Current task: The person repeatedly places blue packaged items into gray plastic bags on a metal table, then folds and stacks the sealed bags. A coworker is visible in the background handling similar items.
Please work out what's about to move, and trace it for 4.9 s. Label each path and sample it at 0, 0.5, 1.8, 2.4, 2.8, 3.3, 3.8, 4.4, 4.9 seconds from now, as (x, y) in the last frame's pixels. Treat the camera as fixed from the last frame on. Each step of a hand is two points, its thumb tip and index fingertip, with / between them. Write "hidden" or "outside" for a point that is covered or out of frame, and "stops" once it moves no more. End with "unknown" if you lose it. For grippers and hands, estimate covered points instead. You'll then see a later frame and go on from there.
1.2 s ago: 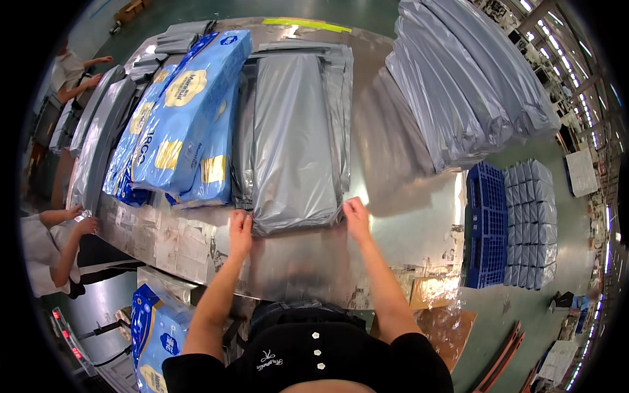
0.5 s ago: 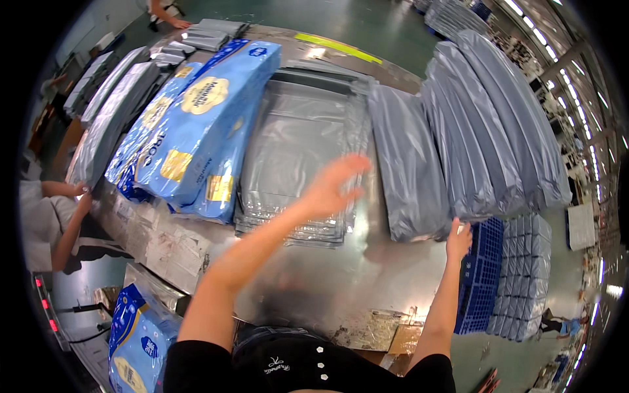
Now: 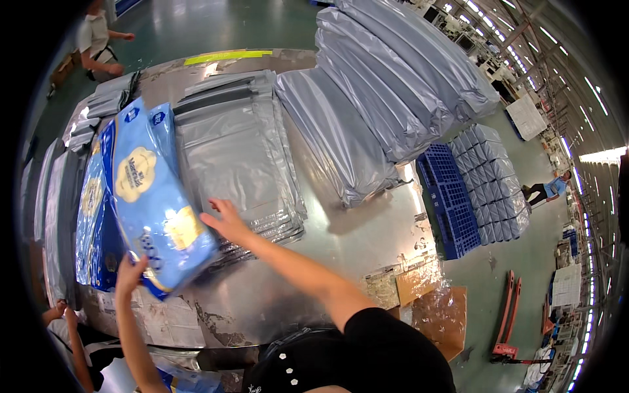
filled gray plastic bag: (334, 138) (334, 138) (349, 162) (338, 164) (312, 165) (333, 134) (321, 121) stops
blue tissue pack: (152, 196) (225, 207) (244, 187) (244, 187) (244, 187) (244, 187) (251, 219) (353, 254) (301, 278)
gray plastic mailer bag: (236, 165) (236, 165) (236, 165) (236, 165) (236, 165) (236, 165) (236, 165) (216, 174) (212, 163)
left hand: (138, 259)/(135, 254) (215, 269)/(191, 244) (296, 221)/(292, 220) (298, 222)/(294, 220) (293, 224)/(285, 220) (328, 186)/(323, 178) (242, 245)/(226, 258) (217, 225)/(215, 216) (214, 200)/(207, 196)
right hand: (204, 220)/(207, 205) (291, 258)/(288, 247) (392, 198)/(387, 198) (385, 186)/(386, 187) (348, 179)/(350, 179) (360, 174)/(374, 164) (287, 232)/(292, 217) (373, 268)/(384, 222) (337, 250)/(321, 247)

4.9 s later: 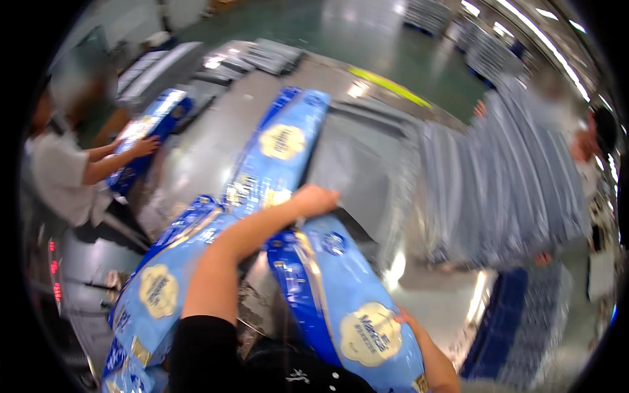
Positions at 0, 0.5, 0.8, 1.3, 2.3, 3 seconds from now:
blue tissue pack: (354, 314) (353, 260) (350, 256) (350, 256) hidden hidden
gray plastic mailer bag: (356, 177) (364, 146) (375, 146) (372, 194) (367, 238) (366, 249)
left hand: (333, 206)/(329, 199) (330, 178)/(331, 171) (335, 167)/(331, 153) (299, 270)/(304, 268) (291, 309)/(293, 312) (287, 303)/(294, 300)
right hand: (401, 313)/(388, 302) (398, 246)/(394, 245) (394, 196)/(395, 192) (379, 301)/(375, 297) (324, 298)/(327, 293) outside

